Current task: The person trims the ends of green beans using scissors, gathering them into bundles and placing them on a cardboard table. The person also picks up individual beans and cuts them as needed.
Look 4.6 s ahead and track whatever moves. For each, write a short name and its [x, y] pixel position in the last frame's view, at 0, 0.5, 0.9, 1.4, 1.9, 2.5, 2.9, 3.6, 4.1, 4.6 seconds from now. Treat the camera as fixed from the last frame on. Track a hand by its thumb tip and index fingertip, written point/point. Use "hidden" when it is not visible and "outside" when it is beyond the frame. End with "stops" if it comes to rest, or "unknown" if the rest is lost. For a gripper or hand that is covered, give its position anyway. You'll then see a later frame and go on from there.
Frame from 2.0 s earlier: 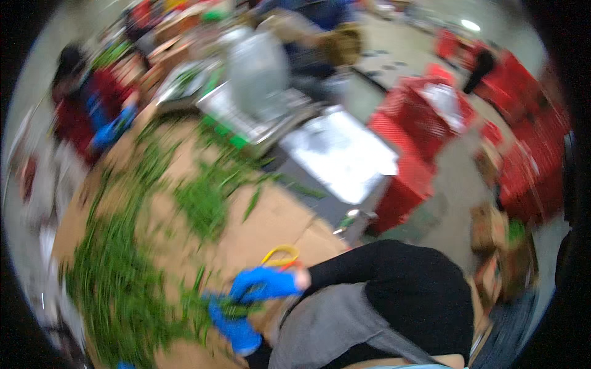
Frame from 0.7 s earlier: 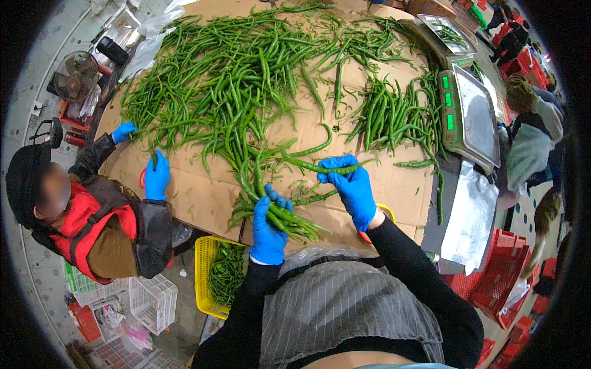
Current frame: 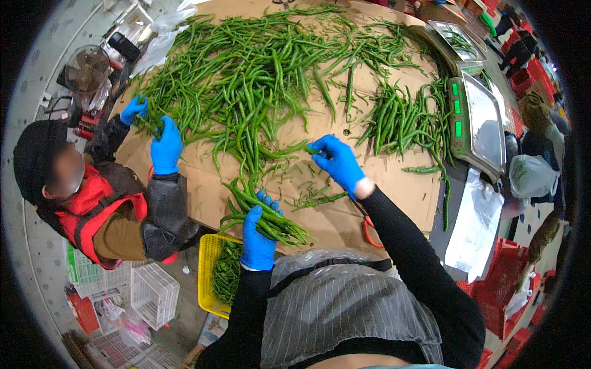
bunch of green beans: [268, 220] [296, 217] [285, 199] [297, 166] [314, 172] [303, 169] [293, 155] [296, 159] [292, 152] [302, 158]
scissors with yellow and orange handles: [364, 217] [364, 217] [371, 210] [389, 203] [369, 181] [380, 192] [361, 213] [355, 193] [352, 197] [366, 196]
curved green bean: [288, 150] [299, 184] hidden hidden hidden hidden hidden hidden hidden hidden
left hand: [259, 207]/[261, 192] [296, 209]/[299, 194] [267, 181]/[273, 172] [271, 143]/[287, 139] [293, 151]/[310, 146] [285, 150]/[288, 136] [271, 141]/[286, 128] [275, 144]/[288, 136] [270, 144]/[282, 137] [279, 141]/[293, 139]
right hand: [316, 158]/[316, 150] [320, 231]/[308, 224] [381, 230]/[387, 216] [376, 224]/[395, 200] [355, 204]/[373, 188] [363, 214]/[383, 199] [352, 233]/[365, 222] [341, 217]/[362, 194] [339, 219]/[358, 201] [356, 221]/[374, 203]

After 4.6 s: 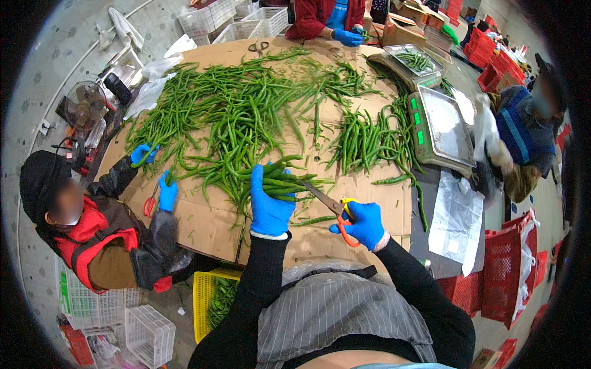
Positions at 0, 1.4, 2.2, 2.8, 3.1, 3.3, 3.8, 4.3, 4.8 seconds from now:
scissors with yellow and orange handles: [338, 209] [333, 216] [327, 210] [349, 211] [337, 227] [332, 224] [338, 226] stops
right hand: [331, 231]/[345, 213] [326, 237]/[341, 215] [315, 232]/[333, 207] [333, 229]/[346, 217] [330, 244]/[344, 230] [325, 243]/[340, 229] stops

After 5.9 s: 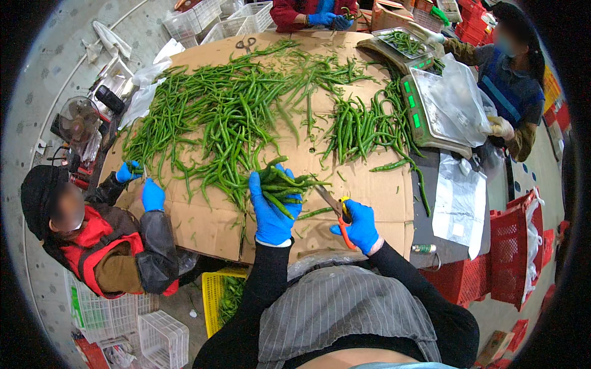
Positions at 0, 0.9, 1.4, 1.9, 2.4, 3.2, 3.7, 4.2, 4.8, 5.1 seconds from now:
bunch of green beans: [280, 186] [274, 184] [278, 188] [282, 192] [280, 193] [305, 187] [348, 199] [367, 198] [369, 198] [366, 207]
scissors with yellow and orange handles: [339, 210] [337, 221] [337, 215] [335, 209] [340, 202] [376, 218] stops
left hand: [251, 176]/[266, 165] [250, 178]/[259, 159] [260, 182]/[265, 164] [266, 181]/[282, 170] [265, 181]/[280, 172] [300, 180]/[314, 175] [361, 215]/[357, 194] [371, 212]/[370, 192] [369, 207]/[369, 186] [359, 217]/[357, 204]
right hand: [328, 228]/[344, 212] [330, 238]/[342, 227] [329, 233]/[341, 223] [325, 228]/[344, 211] [332, 217]/[353, 200] [377, 225]/[382, 207] [343, 228]/[359, 188] [357, 223]/[371, 184] [361, 219]/[366, 195] [409, 171]/[404, 167]

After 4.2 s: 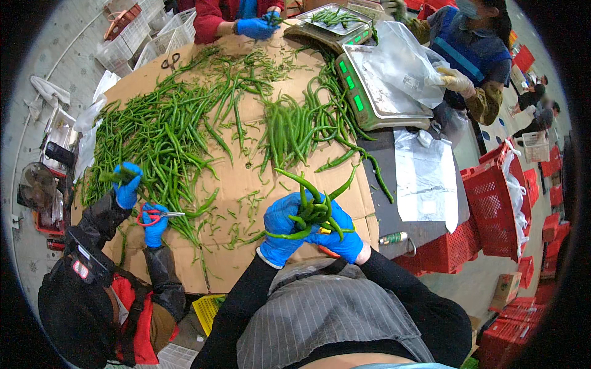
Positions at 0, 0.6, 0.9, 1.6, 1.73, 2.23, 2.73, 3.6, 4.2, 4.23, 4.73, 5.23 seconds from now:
bunch of green beans: [312, 210] [316, 206] [315, 217] [305, 221] [307, 222] [268, 198] [283, 125] hidden hidden hidden hidden hidden
translucent white plastic bag: [426, 179] [426, 179] [426, 179] [426, 179] [426, 179] [426, 179] [426, 179] [429, 174] [341, 163] [337, 160] [255, 188] [294, 197]
slender green bean: hidden hidden hidden [376, 191] [357, 200] [370, 229] hidden hidden hidden hidden hidden hidden
left hand: [320, 224]/[314, 203] [319, 216]/[314, 194] [310, 230]/[304, 217] [296, 233]/[290, 219] [297, 235]/[291, 220] [281, 211]/[277, 200] [288, 120]/[273, 112] [286, 203]/[290, 193] [308, 154]/[312, 149] [292, 146]/[296, 139] [191, 169]/[167, 150] [201, 225]/[179, 199]
right hand: [306, 240]/[313, 194] [314, 229]/[314, 202] [356, 167]/[349, 163] [426, 138]/[417, 151] [379, 147]/[369, 156] [467, 144]/[457, 141] [392, 224]/[392, 214] [419, 198]/[423, 195] [405, 171]/[405, 156] [403, 171]/[404, 156] [308, 178]/[300, 177] [374, 157]/[368, 161]

